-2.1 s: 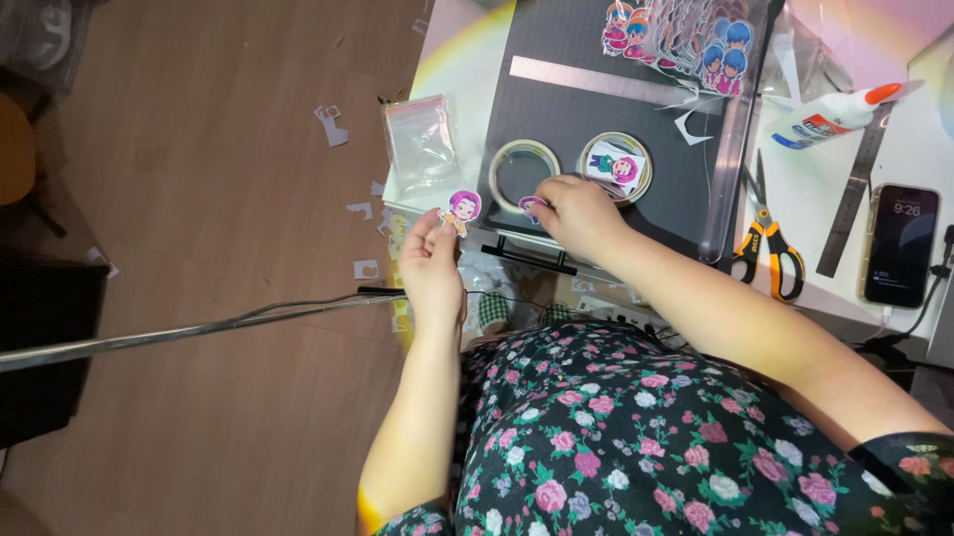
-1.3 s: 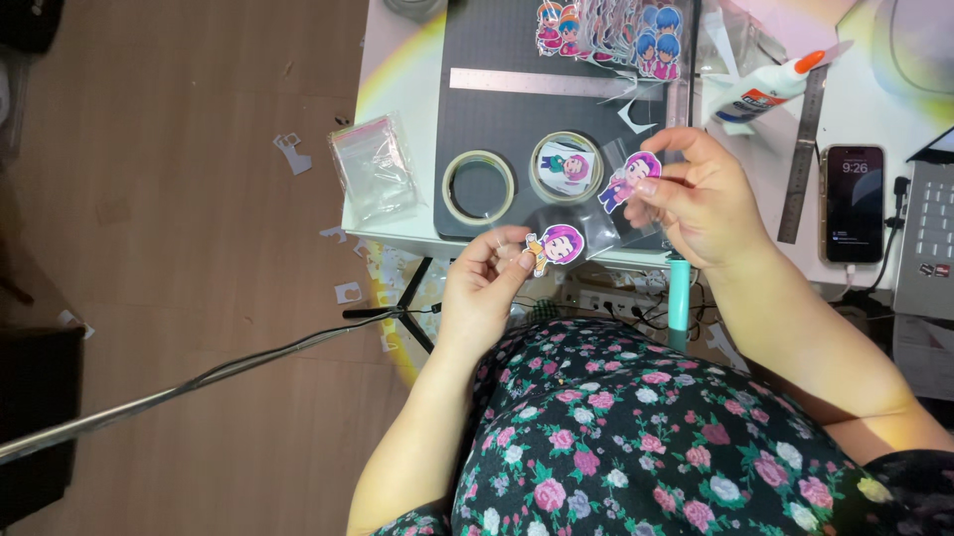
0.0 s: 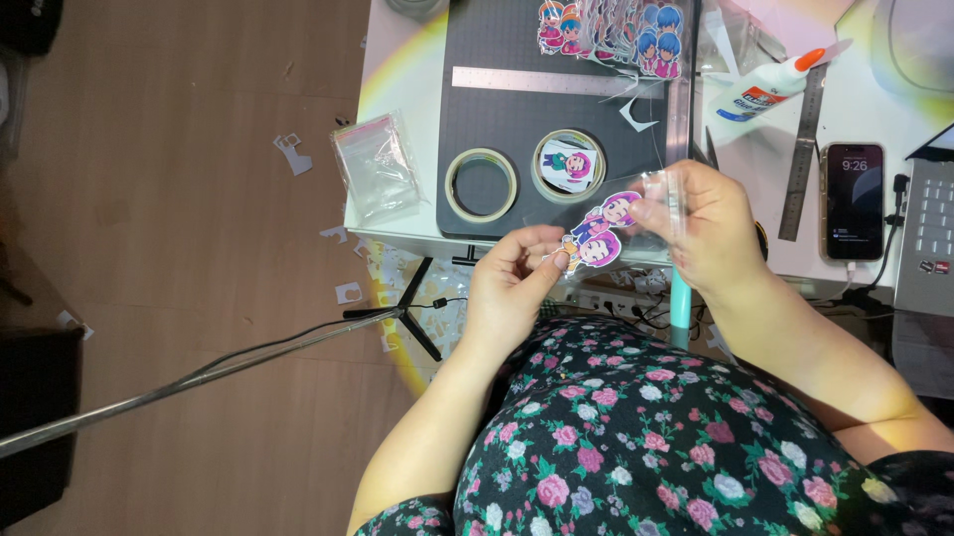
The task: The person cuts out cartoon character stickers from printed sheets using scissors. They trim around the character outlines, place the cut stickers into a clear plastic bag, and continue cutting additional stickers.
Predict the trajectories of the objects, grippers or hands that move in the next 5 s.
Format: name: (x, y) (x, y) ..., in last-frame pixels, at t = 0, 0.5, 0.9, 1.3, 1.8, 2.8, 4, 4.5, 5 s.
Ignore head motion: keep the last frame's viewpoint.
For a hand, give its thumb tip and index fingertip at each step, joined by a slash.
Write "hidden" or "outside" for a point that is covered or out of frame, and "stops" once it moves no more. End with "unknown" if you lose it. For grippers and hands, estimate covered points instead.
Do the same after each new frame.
pink-haired sticker with orange outfit: (592, 249) (598, 253) (595, 254) (599, 254) (606, 253) (598, 261) (468, 222) (475, 211) (475, 208)
clear plastic bag with pink-haired sticker: (616, 216) (613, 216) (604, 223) (612, 218) (601, 231) (590, 235) (448, 217) (455, 203) (459, 200)
roll of clear tape: (481, 186) (481, 186) (481, 186) (481, 186) (481, 186) (481, 186) (486, 154) (476, 184) (478, 184)
left hand: (566, 258)/(560, 231) (573, 261)/(562, 228) (573, 262)/(563, 225) (574, 263)/(561, 220) (582, 265)/(567, 223) (569, 260)/(564, 225) (452, 234)/(445, 234) (461, 219)/(445, 229) (497, 240)/(460, 219)
right hand: (630, 205)/(641, 196) (635, 205)/(647, 206) (621, 219)/(629, 216) (636, 209)/(642, 207) (624, 222)/(628, 222) (622, 220)/(622, 191) (501, 198)/(496, 187) (497, 226)/(492, 194) (573, 175)/(581, 143)

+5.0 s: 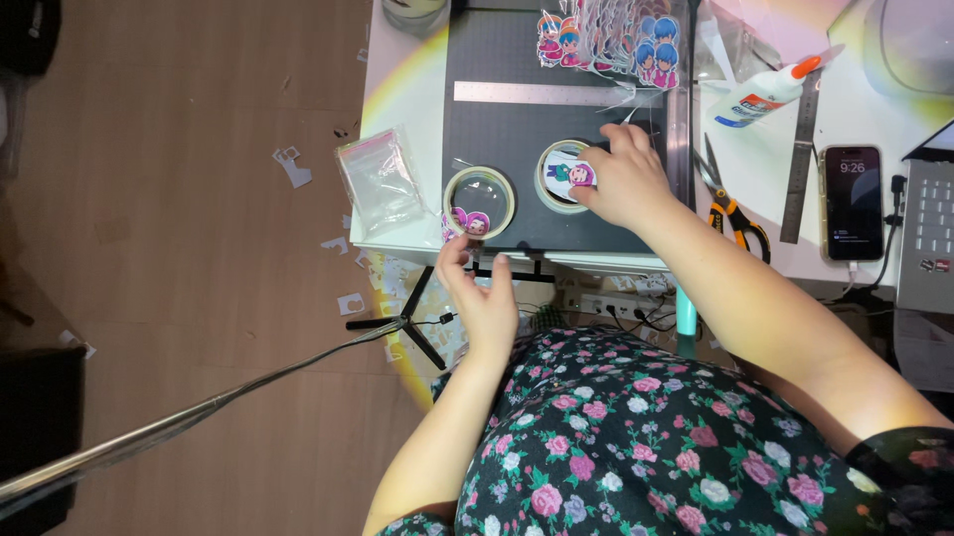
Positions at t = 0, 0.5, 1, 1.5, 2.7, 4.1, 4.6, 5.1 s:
white card with green-shirted character: (571, 174) (594, 223) (574, 225) (551, 255) (540, 239) (575, 217) (570, 210) (566, 217)
orange and black scissors: (724, 207) (724, 207) (730, 204) hidden (736, 203) (731, 203) (745, 228) (651, 260)
left hand: (500, 259)/(464, 239) (587, 227)/(564, 206) (562, 232)/(552, 221) (538, 259)/(532, 254) (527, 244)/(517, 236) (564, 225)/(551, 223) (560, 219)/(549, 221) (557, 227)/(540, 234)
right hand: (575, 191)/(582, 158) (596, 229)/(602, 226) (723, 238)/(742, 218) (664, 133)/(641, 89) (550, 315)/(540, 316) (719, 242)/(753, 205) (705, 272)/(673, 223) (614, 333)/(608, 278)

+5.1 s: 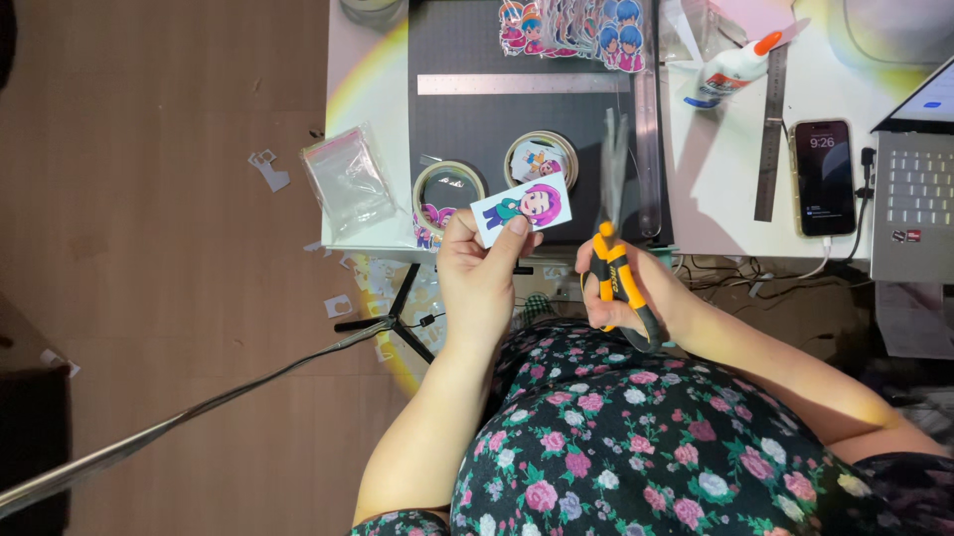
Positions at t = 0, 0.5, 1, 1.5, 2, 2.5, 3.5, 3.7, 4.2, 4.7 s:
white card with green-shirted character: (522, 208) (540, 223) (539, 221) (535, 219) (532, 213) (531, 212) (561, 217) (561, 216) (563, 209) (573, 202)
orange and black scissors: (610, 249) (584, 263) (588, 261) (590, 263) (589, 264) (590, 269) (597, 271) stops
left hand: (518, 219)/(503, 227) (541, 231)/(516, 221) (542, 227)/(520, 216) (541, 225)/(520, 208) (537, 219)/(517, 201) (535, 217)/(515, 199) (574, 243)/(567, 264) (577, 243)/(570, 264) (564, 240)/(559, 258) (552, 228)/(554, 237)
right hand: (586, 323)/(578, 267) (583, 349)/(564, 287) (585, 348)/(568, 280) (588, 336)/(576, 285) (588, 332)/(578, 289) (588, 331)/(581, 294) (604, 356)/(583, 294) (603, 356)/(586, 305) stops

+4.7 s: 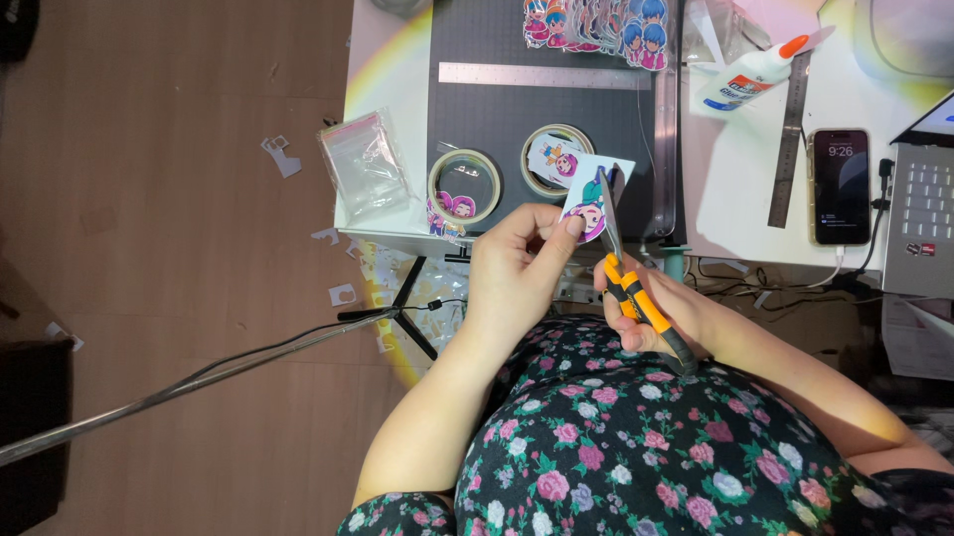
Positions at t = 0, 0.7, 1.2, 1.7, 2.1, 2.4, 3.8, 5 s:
white card with green-shirted character: (595, 195) (626, 208) (626, 200) (625, 197) (629, 202) (623, 203) (636, 214) (647, 209)
orange and black scissors: (619, 270) (626, 279) (632, 272) (636, 264) (640, 262) (641, 262) (632, 274) (650, 269)
left hand: (572, 220)/(573, 230) (592, 223)/(581, 232) (597, 221)/(590, 234) (607, 225)/(605, 233) (617, 235)/(611, 243) (623, 243)/(615, 246) (605, 207)/(592, 197) (622, 235)/(603, 225)
right hand: (616, 350)/(600, 300) (664, 374)/(593, 311) (661, 369)/(599, 300) (641, 356)/(605, 282) (642, 354)/(602, 280) (640, 351)/(605, 274) (656, 373)/(594, 299) (665, 368)/(611, 285)

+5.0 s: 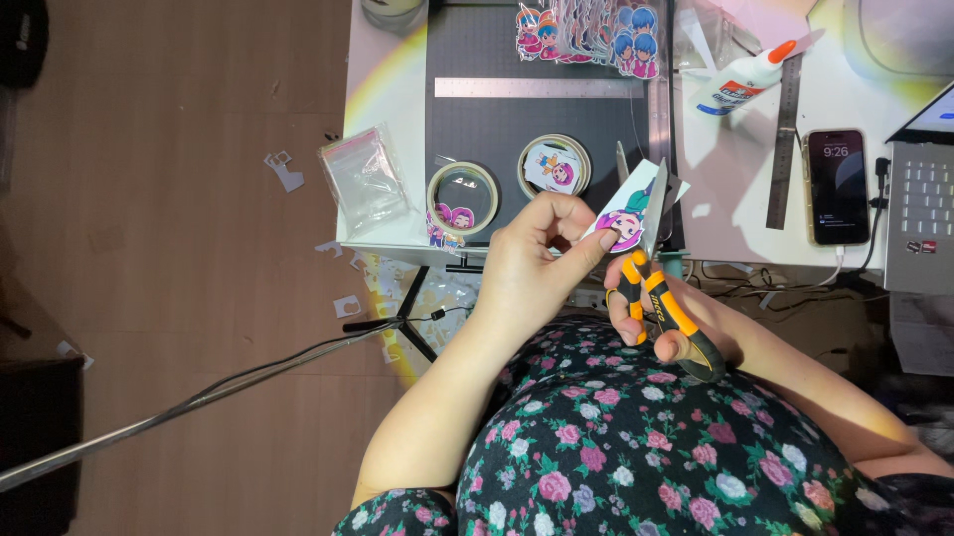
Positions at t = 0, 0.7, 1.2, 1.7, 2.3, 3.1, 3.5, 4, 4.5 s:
white card with green-shirted character: (634, 208) (633, 212) (630, 214) (638, 212) (636, 216) (629, 228) (615, 221) (630, 226) (636, 226)
left hand: (610, 235)/(591, 226) (612, 216)/(605, 229) (611, 199)/(606, 213) (612, 211)/(605, 229) (613, 214)/(607, 230) (611, 220)/(603, 228) (605, 203)/(601, 216) (620, 205)/(612, 220) (622, 210)/(616, 220)
right hand: (659, 366)/(605, 285) (673, 363)/(607, 297) (676, 357)/(652, 323) (670, 344)/(612, 284) (652, 347)/(618, 284) (654, 355)/(617, 292) (649, 364)/(615, 298) (668, 364)/(612, 294) (670, 353)/(615, 286)

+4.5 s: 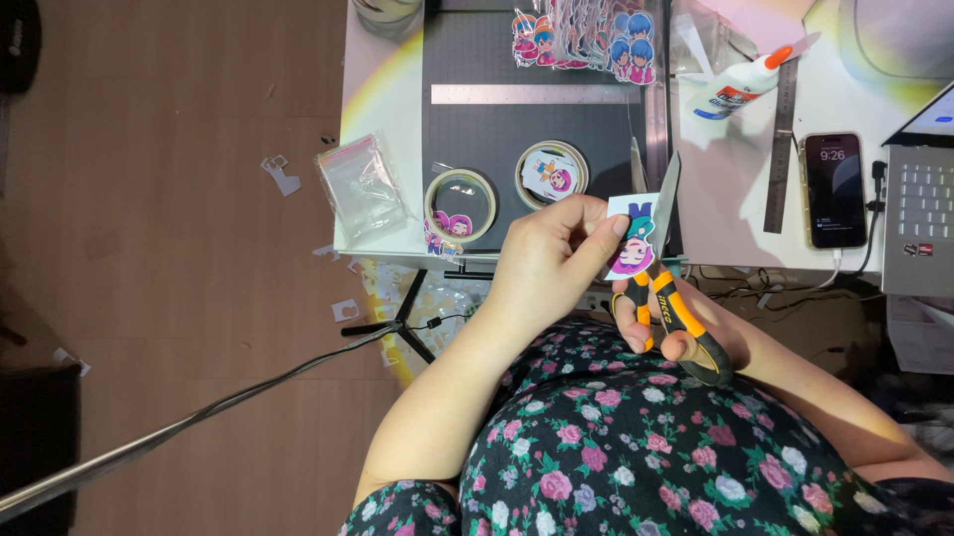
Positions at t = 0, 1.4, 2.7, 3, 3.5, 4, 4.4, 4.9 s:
white card with green-shirted character: (634, 235) (637, 240) (647, 255) (641, 252) (612, 232) (618, 244) (613, 235) (594, 231)
left hand: (619, 220)/(613, 229) (620, 224)/(616, 234) (632, 248)/(630, 266) (622, 242)/(620, 250) (599, 214)/(600, 227) (606, 228)/(604, 238) (610, 213)/(606, 214) (585, 243)/(575, 216)
right hand: (669, 362)/(613, 294) (664, 351)/(609, 274) (661, 361)/(634, 337) (661, 354)/(636, 337) (650, 364)/(617, 305) (663, 375)/(609, 298) (660, 378)/(613, 306) (654, 374)/(616, 303)

